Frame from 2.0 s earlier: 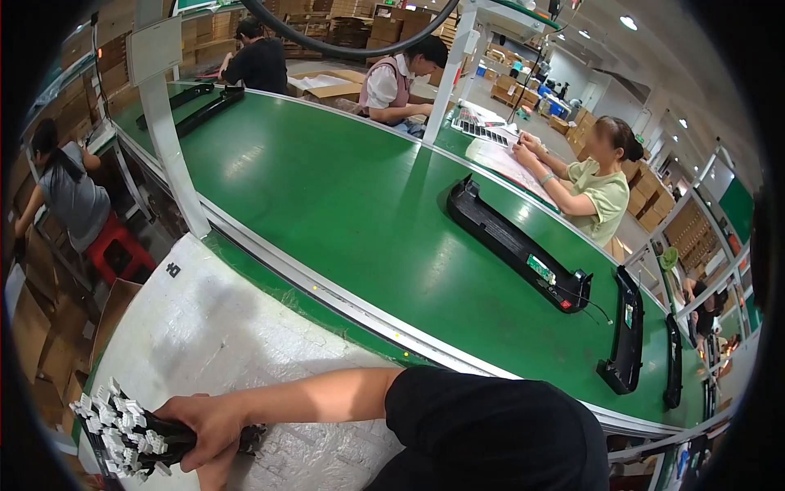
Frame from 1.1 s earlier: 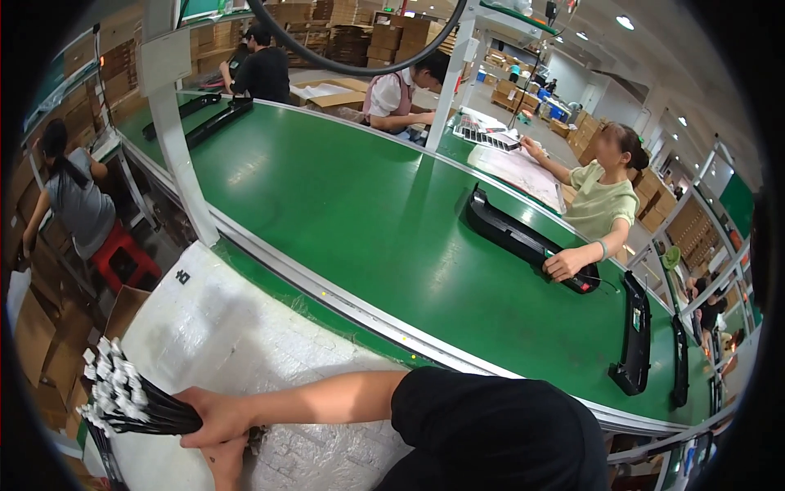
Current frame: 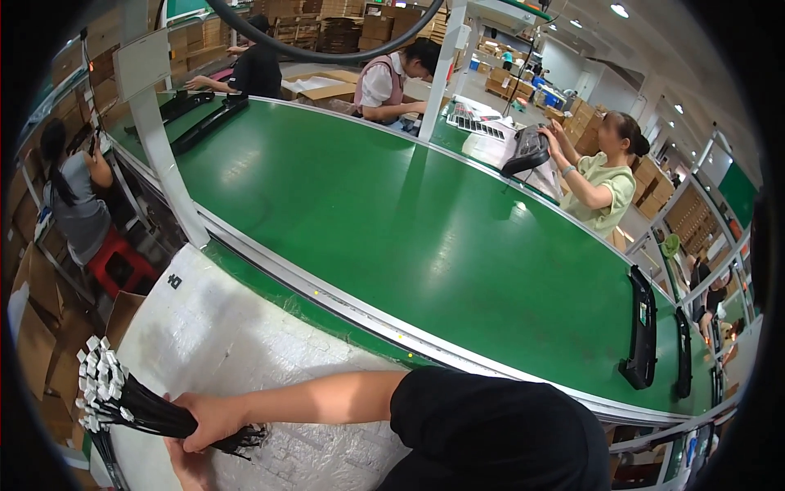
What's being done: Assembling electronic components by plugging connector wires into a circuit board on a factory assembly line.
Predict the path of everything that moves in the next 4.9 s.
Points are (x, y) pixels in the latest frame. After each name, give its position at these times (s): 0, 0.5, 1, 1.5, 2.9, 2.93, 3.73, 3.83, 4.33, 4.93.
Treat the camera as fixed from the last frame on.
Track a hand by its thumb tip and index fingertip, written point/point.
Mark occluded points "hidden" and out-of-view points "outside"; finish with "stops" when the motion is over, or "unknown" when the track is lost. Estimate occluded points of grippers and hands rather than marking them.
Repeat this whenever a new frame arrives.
bundle of black wires with white connectors: (172, 419) (175, 397) (213, 440) (203, 433) (233, 443) (234, 444) (227, 438) (228, 437) (219, 434) (222, 432)
single black wire with white connectors: hidden hidden hidden hidden hidden hidden (246, 314) (238, 287) (223, 245) (250, 290)
left hand: (174, 441)/(173, 410) (143, 422)/(166, 401) (183, 415)/(187, 400) (165, 416)/(172, 412) (214, 421)/(211, 406) (215, 421)/(212, 406) (191, 404)/(198, 409) (193, 402)/(199, 405) (185, 406)/(191, 403) (186, 409)/(187, 403)
right hand: (192, 447)/(182, 437) (191, 438)/(190, 440) (208, 456)/(217, 459) (195, 423)/(216, 432) (188, 398)/(193, 398) (189, 398)/(195, 398) (193, 223)/(195, 233) (192, 189)/(188, 207) (195, 179)/(190, 190) (207, 231)/(203, 241)

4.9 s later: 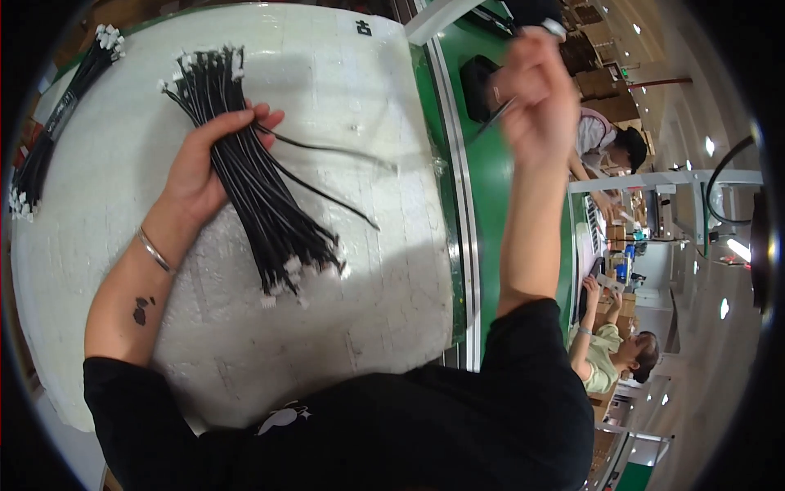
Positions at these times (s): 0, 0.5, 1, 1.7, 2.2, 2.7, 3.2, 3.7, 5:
bundle of black wires with white connectors: (248, 176) (234, 178) (259, 161) hidden (337, 368) (351, 331) (321, 334) (235, 192) (264, 204)
black plastic housing with circuit board: (500, 96) (514, 104) (529, 142) (403, 189) (310, 327) stops
single black wire with white connectors: (488, 123) (511, 65) (515, 95) (496, 331) (465, 312) (531, 333) (516, 278) (497, 252) (482, 245)
left hand: (244, 112)/(252, 108) (233, 114)/(241, 110) (270, 124)/(277, 122) unknown
right hand: (534, 59)/(524, 57) (501, 62)/(504, 78) (505, 94)/(503, 100) (489, 329)/(504, 323) (454, 268)/(461, 266) (422, 302)/(424, 289) (436, 236)/(427, 231) (419, 235)/(419, 235) (396, 247)/(401, 242)

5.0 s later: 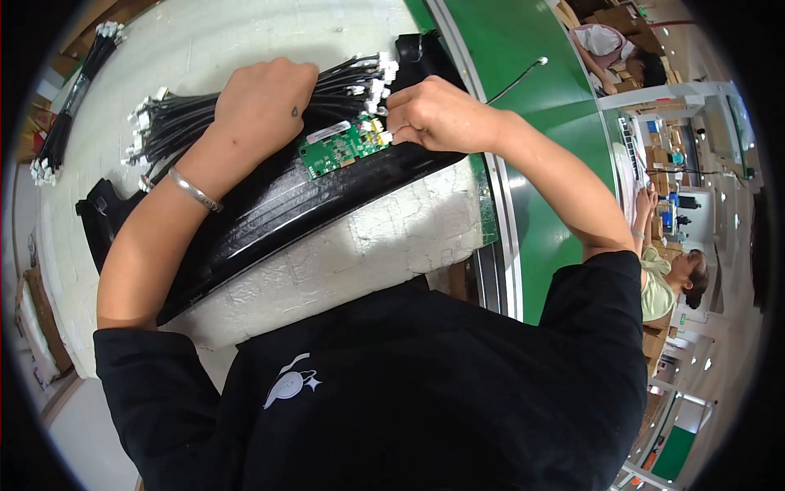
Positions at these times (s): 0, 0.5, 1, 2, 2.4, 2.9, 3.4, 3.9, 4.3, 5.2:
bundle of black wires with white connectors: (260, 108) (237, 106) (94, 109) (273, 116) (254, 126) (246, 119) (240, 114) (251, 110) (258, 104) (258, 102)
black plastic housing with circuit board: (282, 190) (355, 164) (571, 99) (585, 121) stops
single black wire with white connectors: (485, 104) (515, 124) (609, 198) (615, 217) stops
single black wire with white connectors: hidden hidden hidden (315, 116) (283, 121) (335, 107) (327, 93) (329, 99) (325, 90) (307, 94)
left hand: (286, 91)/(297, 78) (243, 104)/(264, 67) unknown
right hand: (401, 133)/(404, 126) (387, 212)/(397, 189) (552, 140)/(565, 142) (298, 38)/(283, 63) (304, 25)/(283, 50) (326, 11)/(300, 42) (353, 9)/(322, 25) (359, 11)/(322, 25) (345, 6)/(312, 29) (328, 7)/(299, 29)

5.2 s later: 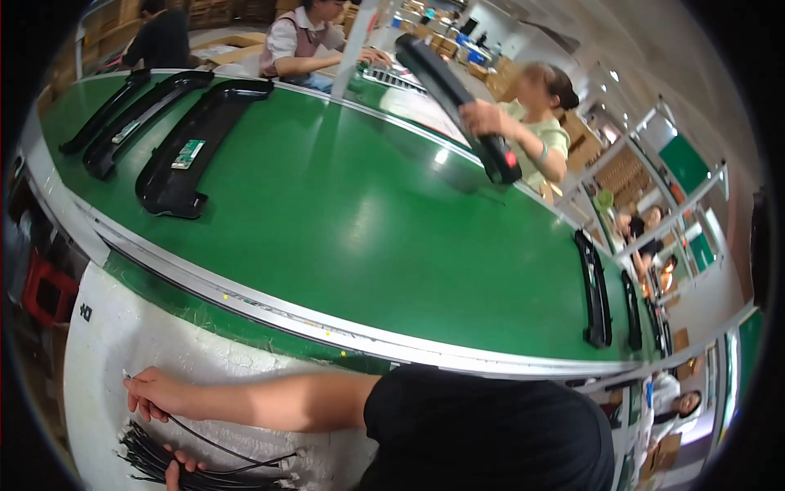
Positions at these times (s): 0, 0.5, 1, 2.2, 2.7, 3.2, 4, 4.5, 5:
bundle of black wires with white connectors: (196, 476) (204, 475) (199, 477) (208, 480) hidden outside outside outside outside
black plastic housing with circuit board: (196, 145) (196, 145) (196, 145) (249, 159) outside outside stops
single black wire with white connectors: (199, 435) (198, 429) (182, 377) (210, 132) (357, 454) (294, 371) (313, 416) (309, 428) (296, 351)
left hand: (172, 470)/(172, 449) (166, 452)/(163, 438) stops
right hand: (126, 375)/(138, 407) (126, 372)/(136, 401) (93, 298)/(98, 325) (210, 147)/(220, 145) (344, 453)/(339, 445) (256, 465)/(252, 445) outside/(267, 481) (303, 471)/(293, 475) (280, 404)/(277, 398)

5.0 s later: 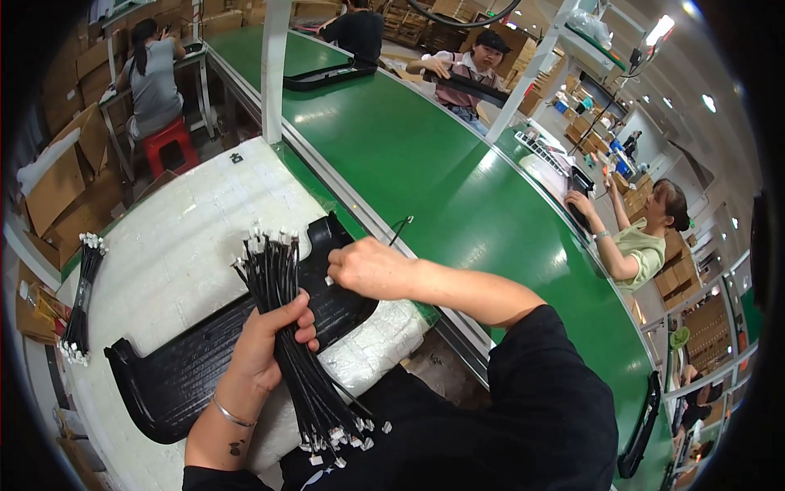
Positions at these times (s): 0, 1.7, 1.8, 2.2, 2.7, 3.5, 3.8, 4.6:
bundle of black wires with white connectors: (294, 350) (199, 371) (188, 365) (220, 314) (232, 325) (195, 300) (216, 298) (256, 293)
black plastic housing with circuit board: (233, 338) (233, 338) (233, 338) (233, 338) (233, 338) (327, 317) (441, 197) (499, 170)
single black wire with white connectors: (386, 247) (413, 241) (413, 244) (344, 325) (338, 336) (432, 264) (544, 225) (549, 212)
left hand: (302, 296)/(305, 300) (179, 295)/(192, 265) (165, 289)/(194, 243) (250, 307)/(235, 281) (262, 328)/(252, 308) (230, 319)/(218, 285) unknown
right hand: (346, 278)/(347, 274) (330, 299)/(332, 292) (331, 303)/(333, 296) (343, 300)/(342, 295) (330, 305)/(328, 300) (349, 343)/(352, 327) (447, 246)/(460, 235) (236, 242)/(249, 252)

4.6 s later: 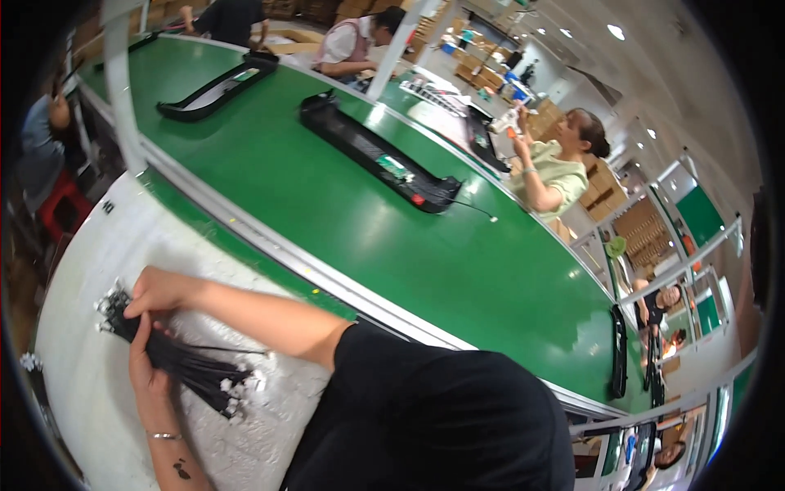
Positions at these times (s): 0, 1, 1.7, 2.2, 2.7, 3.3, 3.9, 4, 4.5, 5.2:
bundle of black wires with white connectors: (172, 356) (176, 366) (182, 364) (180, 363) (178, 366) (180, 361) (176, 364) (175, 376) (168, 470) (176, 440)
black plastic housing with circuit board: hidden (287, 121) (287, 121) (287, 121) (287, 121) (316, 133) (296, 161) (255, 179) (192, 409) (192, 409)
single black wire with white connectors: hidden (202, 311) (249, 134) (238, 266) (177, 178) (285, 106) (275, 142) (274, 212) (223, 332) (248, 302)
left hand: (145, 314)/(148, 313) (147, 320)/(150, 326) (148, 319)/(150, 323) (148, 318)/(152, 324) (148, 321)/(152, 326) (152, 317)/(155, 321) (148, 319)/(150, 322) (139, 326)/(140, 326) (84, 408)/(88, 393) (162, 399)/(157, 376)
right hand: (132, 312)/(149, 316) (144, 275)/(142, 284) (237, 111)/(298, 58) (175, 295)/(174, 289) (193, 185)/(198, 126) (278, 116)/(291, 111) (278, 158)/(281, 153) (277, 216)/(275, 205) (228, 319)/(209, 287) (187, 389)/(165, 354)

